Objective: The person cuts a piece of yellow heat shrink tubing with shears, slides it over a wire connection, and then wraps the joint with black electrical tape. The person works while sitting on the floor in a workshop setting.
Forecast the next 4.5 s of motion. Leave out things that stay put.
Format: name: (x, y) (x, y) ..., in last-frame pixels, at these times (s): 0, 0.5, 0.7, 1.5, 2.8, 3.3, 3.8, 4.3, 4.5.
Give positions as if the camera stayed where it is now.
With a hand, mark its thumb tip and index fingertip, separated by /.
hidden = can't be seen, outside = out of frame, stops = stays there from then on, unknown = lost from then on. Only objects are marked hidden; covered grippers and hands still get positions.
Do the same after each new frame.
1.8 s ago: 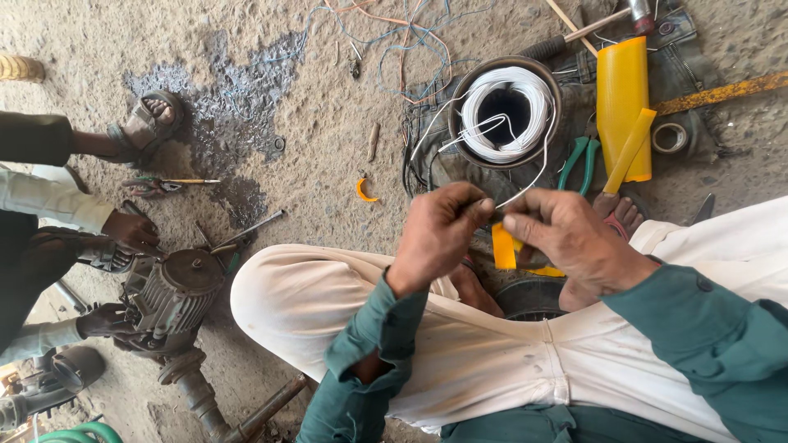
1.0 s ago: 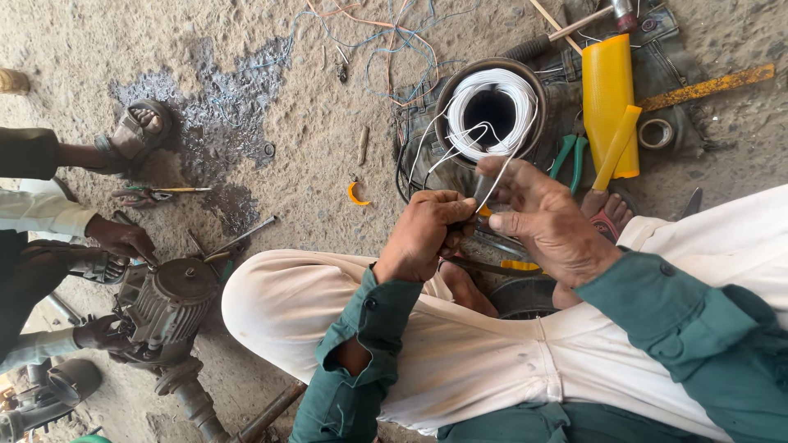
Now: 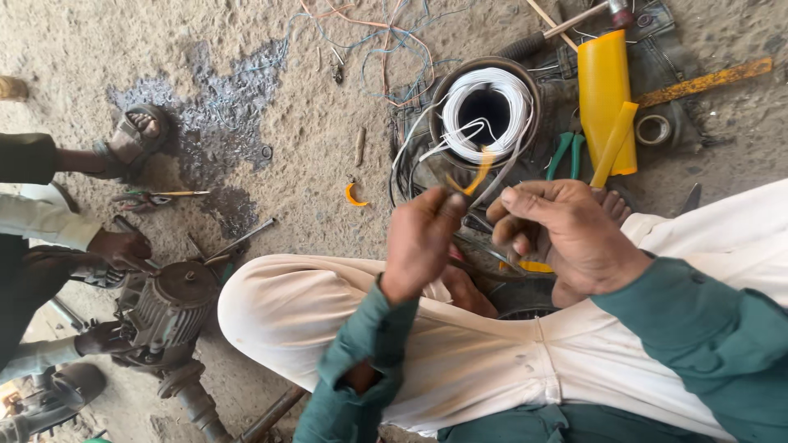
short yellow strip: (475, 180) (505, 221) (515, 235) hidden (506, 234) (576, 165) (649, 95) (718, 27) (716, 58)
white lead wire: (505, 170) (506, 178) (510, 177) (507, 179) (511, 176) (523, 176) (517, 158) (533, 157) (525, 171)
left hand: (459, 203)/(462, 208) (471, 199)/(468, 213) (471, 206)/(472, 200) (474, 199)/(470, 218) (476, 195)/(465, 213) (479, 197)/(475, 207) (481, 184)/(473, 201) (497, 190)/(481, 205) (511, 201)/(491, 215)
right hand: (513, 201)/(497, 213) (482, 220)/(476, 206) (500, 219)/(496, 227) (480, 227)/(469, 197) (482, 218)/(475, 200) (488, 225)/(489, 236) (511, 252)/(517, 261) (713, 18)/(719, 8) (726, 56)/(734, 44)

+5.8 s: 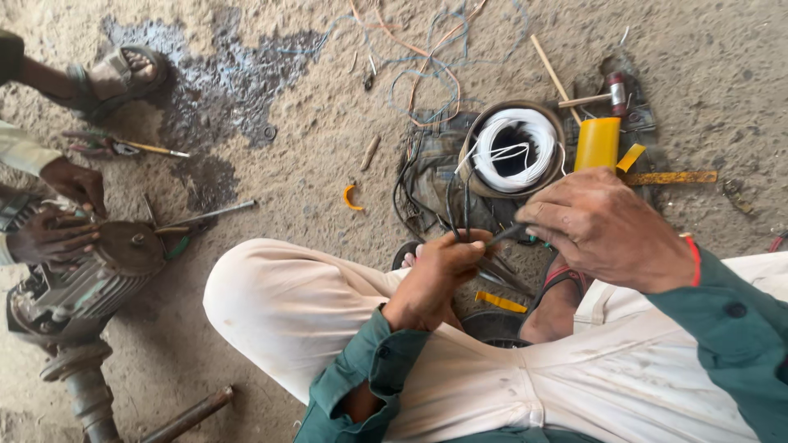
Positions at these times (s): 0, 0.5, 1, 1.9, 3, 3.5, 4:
black electrical tape roll: (646, 196) (646, 196) (646, 196) (646, 196) (605, 184) (540, 231) (550, 269)
black multi-core cable: (468, 239) (474, 235) (494, 218) (488, 191) (476, 202) (488, 219) (478, 215)
white lead wire: (563, 160) (565, 166) (575, 167) (593, 178) (589, 164) (597, 175) (587, 173)
left hand: (474, 245)/(486, 240) (479, 196)/(487, 214) (487, 223)/(491, 216) (480, 194)/(476, 211) (512, 218)/(510, 206) (510, 239)/(503, 221) (499, 234)/(465, 162)
right hand: (535, 232)/(527, 215) (565, 218)/(560, 207) (531, 246)/(510, 216) (653, 147)/(641, 134) (615, 211)/(616, 198) (531, 265)/(534, 244) (556, 301)/(559, 288)

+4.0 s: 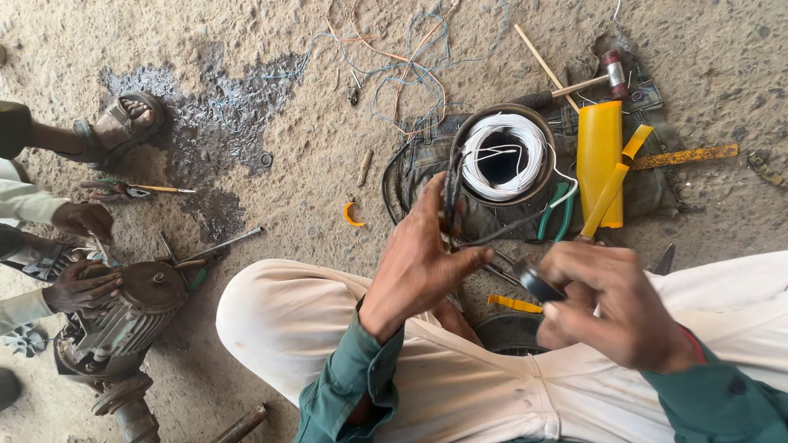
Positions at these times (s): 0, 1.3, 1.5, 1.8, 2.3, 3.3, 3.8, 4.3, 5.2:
black electrical tape roll: (538, 283) (544, 255) (544, 255) (538, 263) (538, 273) (544, 299) (583, 247) (716, 145) (735, 153)
black multi-core cable: (451, 240) (456, 223) (456, 223) (456, 223) (456, 223) (456, 223) (462, 208) (457, 200) (504, 245)
white lead wire: (570, 181) (575, 186) (575, 186) (575, 186) (575, 186) (575, 186) (575, 176) (568, 158) (592, 166)
left hand: (484, 249)/(443, 177) (512, 278)/(518, 248) (513, 279)/(517, 251) (505, 261)/(503, 252) (486, 251)/(494, 244) (493, 264)/(496, 271) (467, 258)/(488, 222) (473, 207)/(458, 200) (518, 254)/(524, 247)
right hand: (550, 313)/(553, 299) (534, 284)/(547, 272) (530, 282)/(542, 269) (531, 286)/(538, 273) (536, 311)/(559, 295) (557, 316)/(569, 319) (628, 277)/(604, 238) (763, 168)/(728, 163) (784, 180)/(735, 171)

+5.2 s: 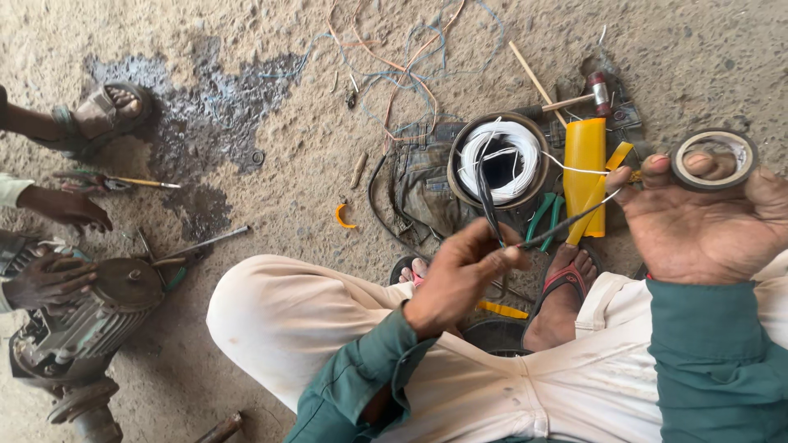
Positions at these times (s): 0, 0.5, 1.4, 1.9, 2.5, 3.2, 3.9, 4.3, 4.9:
black electrical tape roll: (714, 160) (588, 252) (524, 267) (527, 266) (553, 235) (524, 236) (516, 286) (515, 223) (507, 266)
black multi-core cable: (501, 244) (496, 238) (495, 251) (495, 245) (519, 249) (491, 237) (487, 244) (489, 251) (478, 238)
white lead wire: (581, 171) (596, 166) (586, 167) (586, 164) (592, 179) (588, 188) (576, 196) (582, 186) (576, 185)
left hand: (512, 254)/(517, 247) (494, 245)/(494, 234) (503, 263)/(514, 244) (506, 250)/(515, 234) (529, 262)/(534, 246) (506, 236)/(511, 255) (511, 247)/(502, 260) (506, 259)/(502, 255) (489, 235)/(488, 241)
right hand: (757, 186)/(713, 177) (603, 272)/(590, 263) (530, 285)/(526, 285) (535, 286)/(532, 285) (551, 272)/(547, 241) (522, 275)/(529, 249) (529, 309)/(526, 290) (513, 233)/(519, 230) (510, 284)/(513, 269)

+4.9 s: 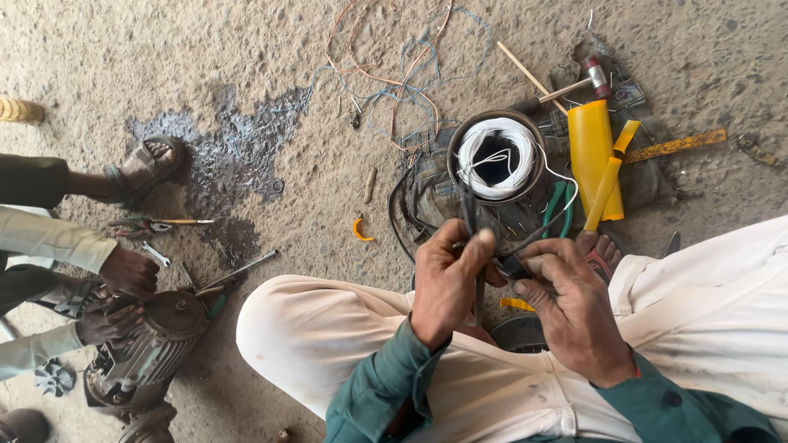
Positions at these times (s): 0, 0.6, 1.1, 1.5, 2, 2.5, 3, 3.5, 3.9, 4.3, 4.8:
black electrical tape roll: (513, 266) (514, 225) (504, 255) (517, 259) (500, 233) (527, 266) (508, 254) (507, 248) (508, 247) (506, 248) (495, 235)
black multi-core cable: (474, 242) (484, 250) (468, 236) (474, 239) (473, 234) (472, 243) (465, 240) (464, 234) (486, 241) (481, 235) (463, 227)
left hand: (490, 238)/(492, 243) (496, 255)/(500, 244) (479, 227)/(490, 250) (494, 240)/(492, 242) (493, 239)/(499, 256) (493, 243)/(493, 246) (483, 229)/(492, 255) (482, 233)/(484, 248) (478, 249)/(475, 215) (485, 241)/(492, 225) (485, 264)/(493, 249)
right hand: (518, 283)/(520, 268) (513, 245)/(519, 243) (507, 274)/(509, 252) (511, 286)/(514, 261) (510, 224)/(527, 236) (529, 299)/(526, 270) (517, 261)/(528, 246) (513, 264)/(519, 245) (508, 263)/(517, 243) (512, 266)/(516, 248) (540, 277)/(518, 249)

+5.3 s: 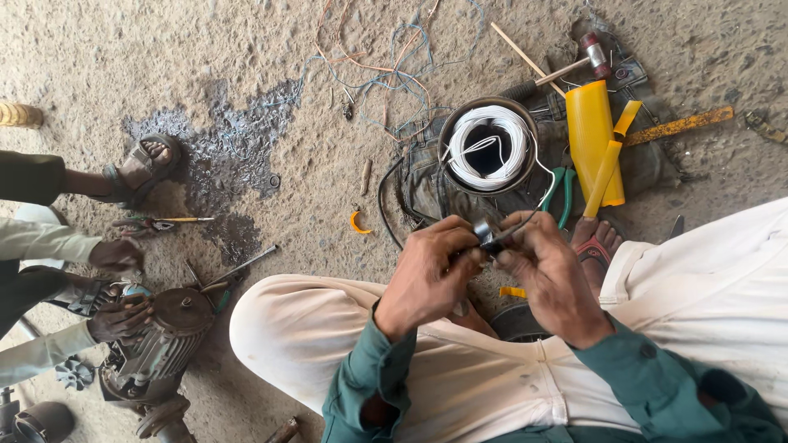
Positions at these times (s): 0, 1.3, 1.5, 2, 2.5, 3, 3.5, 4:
black electrical tape roll: (488, 236) (496, 247) (479, 230) (480, 239) (476, 220) (492, 250) (456, 217) (489, 250)
black multi-core cable: (492, 242) (477, 224) (448, 220) (493, 230) (494, 242) (479, 233) (486, 234) (472, 228)
white lead wire: (550, 174) (556, 170) (557, 179) (543, 173) (559, 187) (553, 182) (536, 180) (543, 181)
left hand: (475, 244)/(471, 251) (471, 229)/(474, 217) (486, 250)/(485, 240) (466, 239)/(463, 242) (486, 240)/(466, 255) (473, 240)/(469, 235) (472, 227)/(467, 255) (466, 229)/(472, 208)
right hand: (497, 256)/(493, 247) (504, 277)/(496, 249) (531, 272)/(510, 239) (486, 261)/(482, 247) (538, 248)/(521, 237) (499, 270)/(495, 260) (521, 244)/(506, 227) (501, 276)/(491, 256)

